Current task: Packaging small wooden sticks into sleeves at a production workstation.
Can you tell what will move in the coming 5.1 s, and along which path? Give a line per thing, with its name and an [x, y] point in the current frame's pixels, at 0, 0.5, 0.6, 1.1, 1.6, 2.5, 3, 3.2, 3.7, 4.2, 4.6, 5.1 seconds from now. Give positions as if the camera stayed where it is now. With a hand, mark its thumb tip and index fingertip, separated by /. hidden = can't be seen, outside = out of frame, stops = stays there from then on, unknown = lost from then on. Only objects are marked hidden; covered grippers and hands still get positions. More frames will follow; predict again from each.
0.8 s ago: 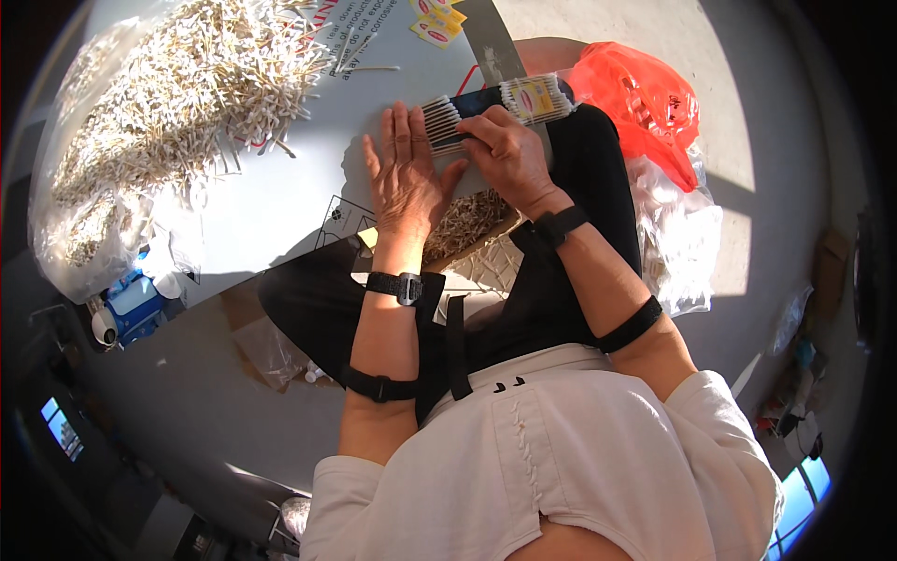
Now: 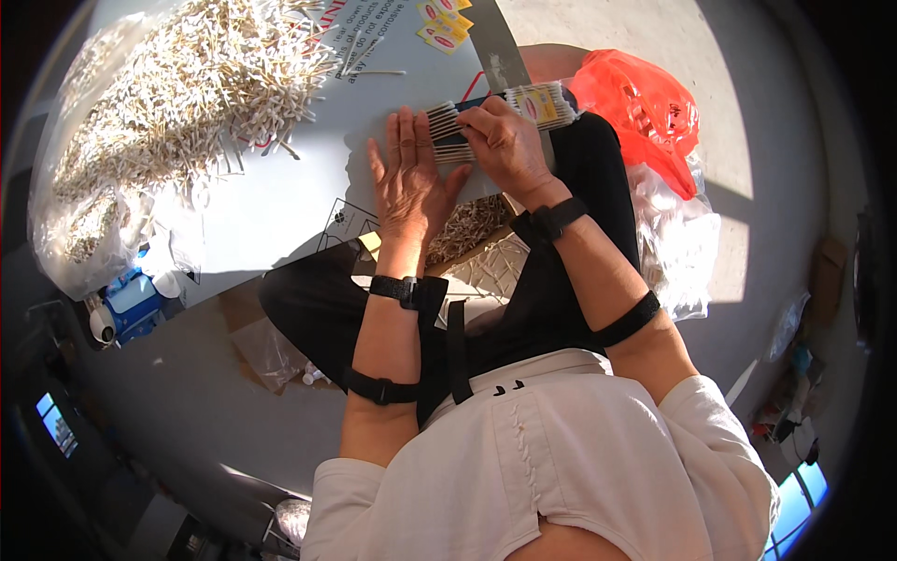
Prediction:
right hand: [466, 131]/[462, 124] [465, 128]/[463, 126] [464, 124]/[460, 120] [470, 131]/[467, 123] [480, 152]/[480, 152] [476, 141]/[473, 133] [464, 120]/[460, 111] [466, 129]/[463, 119] [475, 155]/[446, 95] [464, 138]/[452, 101] [466, 106]/[464, 75] [527, 127]/[529, 80]

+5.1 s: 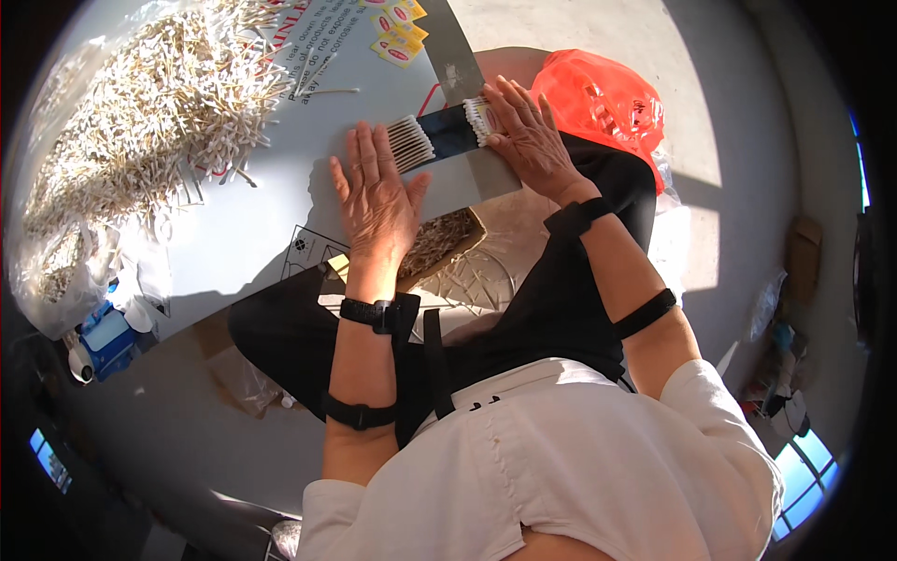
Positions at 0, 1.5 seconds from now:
row of wooden cotton swabs: [408, 143] [456, 126]
left hand: [423, 173]/[379, 127] [437, 113]/[416, 85]
right hand: [486, 137]/[487, 87] [510, 92]/[496, 81]

